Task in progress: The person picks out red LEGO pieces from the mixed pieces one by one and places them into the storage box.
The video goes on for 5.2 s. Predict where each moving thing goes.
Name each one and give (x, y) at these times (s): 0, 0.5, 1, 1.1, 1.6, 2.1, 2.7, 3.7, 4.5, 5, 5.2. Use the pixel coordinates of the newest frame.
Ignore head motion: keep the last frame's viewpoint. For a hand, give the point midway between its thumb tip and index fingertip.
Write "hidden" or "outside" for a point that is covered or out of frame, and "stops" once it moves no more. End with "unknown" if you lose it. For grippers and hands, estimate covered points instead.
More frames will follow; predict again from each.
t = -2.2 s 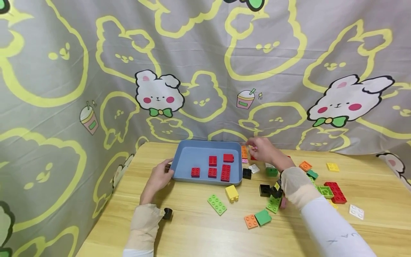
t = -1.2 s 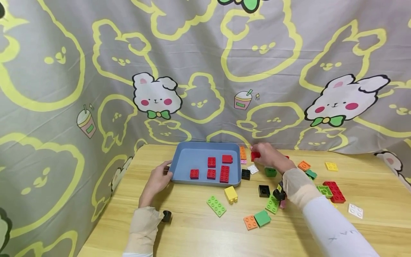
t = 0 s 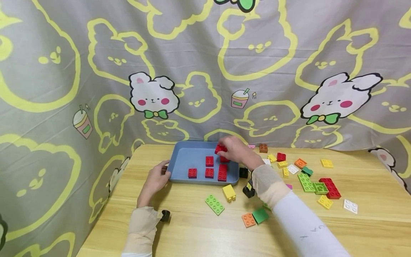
red curved LEGO brick: (220, 149) (203, 155) (194, 158) (192, 159) (191, 163) stops
right hand: (218, 151) (201, 156) (191, 160) (191, 160) (189, 163) (194, 159) (242, 160) (324, 169) (329, 188) (332, 187) (335, 185)

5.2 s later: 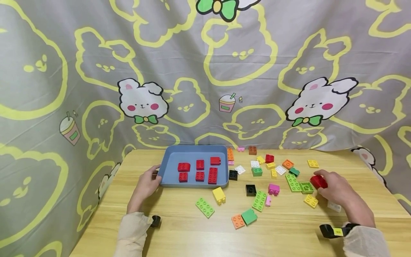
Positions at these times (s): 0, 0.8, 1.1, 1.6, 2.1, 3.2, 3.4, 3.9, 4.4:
long red LEGO brick: (319, 182) (291, 171) (267, 163) (233, 155) (211, 148) (200, 156) stops
right hand: (320, 184) (289, 170) (263, 162) (230, 155) (209, 150) (199, 155) (200, 156) (203, 149) (232, 143)

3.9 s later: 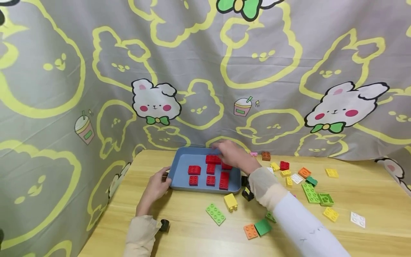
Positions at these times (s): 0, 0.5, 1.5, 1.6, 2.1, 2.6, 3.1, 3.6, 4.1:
small red LEGO brick: (284, 166) (285, 166) (286, 165) (286, 165) (286, 163) (280, 155) (240, 157) (206, 169) (188, 172)
right hand: (215, 153) (247, 148) (284, 165) (284, 166) (285, 166) (278, 159) (238, 161) (203, 170) (185, 173)

